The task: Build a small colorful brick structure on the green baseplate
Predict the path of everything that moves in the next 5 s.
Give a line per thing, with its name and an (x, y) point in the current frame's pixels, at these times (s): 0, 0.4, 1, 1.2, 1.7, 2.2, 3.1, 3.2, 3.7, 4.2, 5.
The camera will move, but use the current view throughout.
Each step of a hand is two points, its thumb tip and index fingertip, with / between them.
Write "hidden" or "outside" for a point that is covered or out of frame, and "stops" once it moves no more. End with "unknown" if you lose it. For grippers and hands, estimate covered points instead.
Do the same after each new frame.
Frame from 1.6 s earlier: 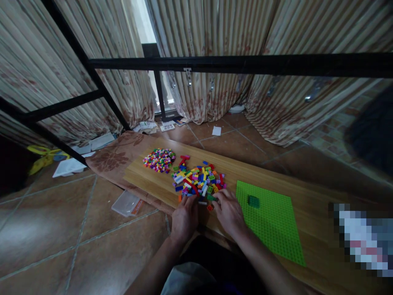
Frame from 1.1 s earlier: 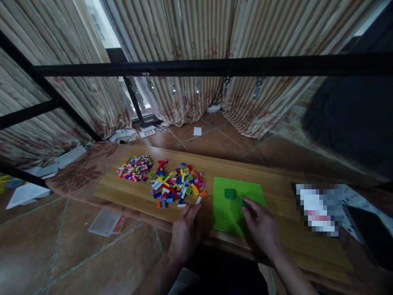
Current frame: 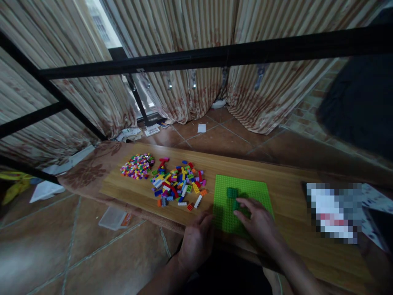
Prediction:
yellow brick: (196, 188) (196, 188) (196, 188) (195, 191) (234, 200) (243, 199) (238, 193) (238, 194) hidden hidden (238, 193)
dark green brick: (236, 206) (204, 203) stops
left hand: (211, 227)/(218, 218) (184, 220)/(190, 212) (157, 209)/(159, 200) (160, 207)/(161, 198) (165, 208)/(165, 197) (192, 214)/(196, 202) (219, 204)/(227, 193) (220, 204)/(227, 192) (229, 205)/(238, 193) stops
right hand: (236, 209)/(234, 201) (205, 208)/(201, 198) (198, 193)/(197, 189) (195, 194)/(194, 190) (237, 200)/(234, 198) (245, 197)/(242, 193) (241, 198)/(237, 190) stops

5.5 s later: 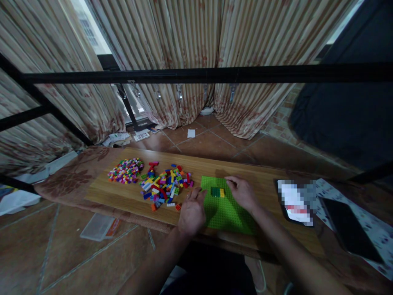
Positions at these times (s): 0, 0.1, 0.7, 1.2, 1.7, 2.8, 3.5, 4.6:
dark green rectangular brick: (217, 192) (217, 192) (217, 192) (217, 192) (217, 192) (217, 192) (217, 192) (231, 190)
left hand: (200, 204)/(208, 192) (200, 206)/(207, 193) (193, 209)/(199, 201) (190, 204)/(195, 196) (176, 213)/(182, 206) (179, 219)/(186, 208) (213, 205)/(219, 193) (209, 201)/(214, 189)
right hand: (228, 181)/(223, 180) (222, 176)/(218, 175) (205, 173)/(205, 171) (205, 173)/(207, 170) (210, 168)/(206, 169) (219, 198)/(217, 187) (222, 196)/(219, 192) (230, 194)/(229, 187)

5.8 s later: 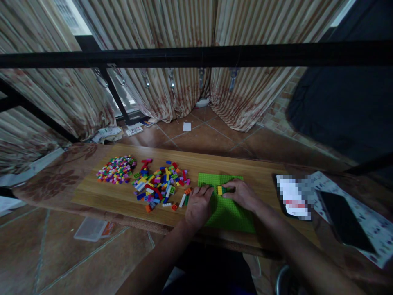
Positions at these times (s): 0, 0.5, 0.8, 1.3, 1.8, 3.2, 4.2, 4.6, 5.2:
left hand: (208, 201)/(215, 190) (209, 199)/(215, 189) (207, 195)/(212, 183) (211, 194)/(213, 188) (216, 194)/(218, 186) (217, 196)/(218, 192) (214, 193)/(216, 188) stops

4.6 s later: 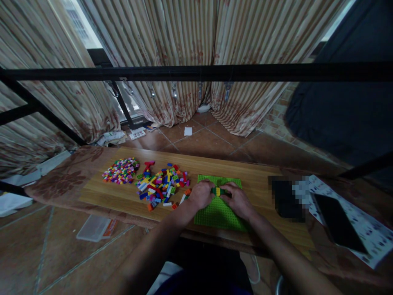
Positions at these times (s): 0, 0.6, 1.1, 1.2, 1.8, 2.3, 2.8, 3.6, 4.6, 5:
dark green rectangular brick: (213, 191) (214, 190) (216, 188) (214, 191) (212, 194) (212, 205) (213, 204) (213, 190) stops
left hand: (212, 195)/(214, 191) (211, 193)/(214, 192) (209, 195)/(214, 187) (207, 195)/(212, 189) (208, 198)/(212, 193) (209, 204)/(214, 206) (209, 207)/(212, 210) (205, 217)/(209, 211) (205, 219)/(210, 214) (208, 217)/(212, 213)
right hand: (222, 195)/(217, 189) (220, 196)/(217, 192) (221, 197)/(218, 187) (222, 197)/(218, 187) (221, 197)/(217, 189) (214, 210)/(208, 200) (214, 209)/(213, 200) (216, 194)/(214, 188) (216, 195)/(214, 192) (215, 195)/(213, 188)

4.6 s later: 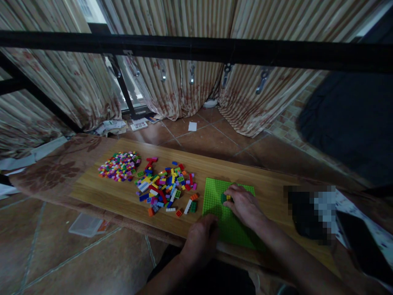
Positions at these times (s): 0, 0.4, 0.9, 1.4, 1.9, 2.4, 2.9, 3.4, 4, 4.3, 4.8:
left hand: (214, 231)/(220, 226) (218, 231)/(223, 225) (218, 206)/(220, 197) (224, 202)/(227, 200) (223, 203)/(227, 205) (222, 203)/(226, 203) (222, 206)/(225, 197) (192, 246)/(201, 240) (164, 225)/(172, 217) (146, 216)/(151, 208) (146, 191)/(142, 183)
right hand: (226, 203)/(224, 200) (225, 202)/(223, 195) (239, 208)/(238, 196) (234, 204)/(230, 196) (233, 204)/(230, 197) (234, 204)/(231, 196) (236, 205)/(233, 194) (218, 201)/(215, 191) (178, 198)/(173, 194) (180, 197)/(173, 192) (176, 197)/(173, 197)

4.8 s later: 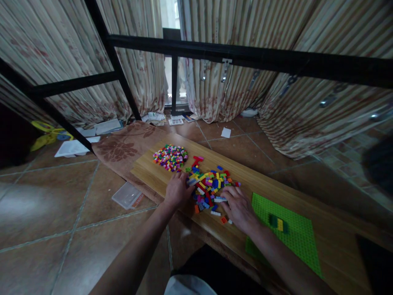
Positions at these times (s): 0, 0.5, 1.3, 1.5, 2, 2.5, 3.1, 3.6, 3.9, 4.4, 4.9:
white brick cluster: (191, 182) (195, 176) (237, 207) (240, 209) (238, 208) (224, 203) (226, 203) (221, 197) (219, 190) (225, 193) (220, 195)
small pink brick: hidden hidden (244, 213) (248, 214) (246, 205) hidden hidden hidden hidden hidden hidden
left hand: (194, 185)/(190, 176) (193, 178)/(193, 175) (239, 205)/(235, 205) (242, 209)/(237, 207) (241, 212)/(239, 210) (226, 204)/(223, 204) (235, 205)/(230, 206) (225, 197)/(223, 195) (223, 194)/(222, 187) (230, 190)/(229, 195) (222, 192)/(225, 191)
right hand: (223, 201)/(220, 199) (224, 202)/(222, 200) (247, 203)/(240, 196) (252, 202)/(241, 200) (256, 200)/(243, 206) (239, 194)/(233, 191) (235, 201)/(231, 210) (239, 192)/(231, 203) (234, 185)/(227, 191) (232, 182)/(228, 190) (231, 190)/(226, 191)

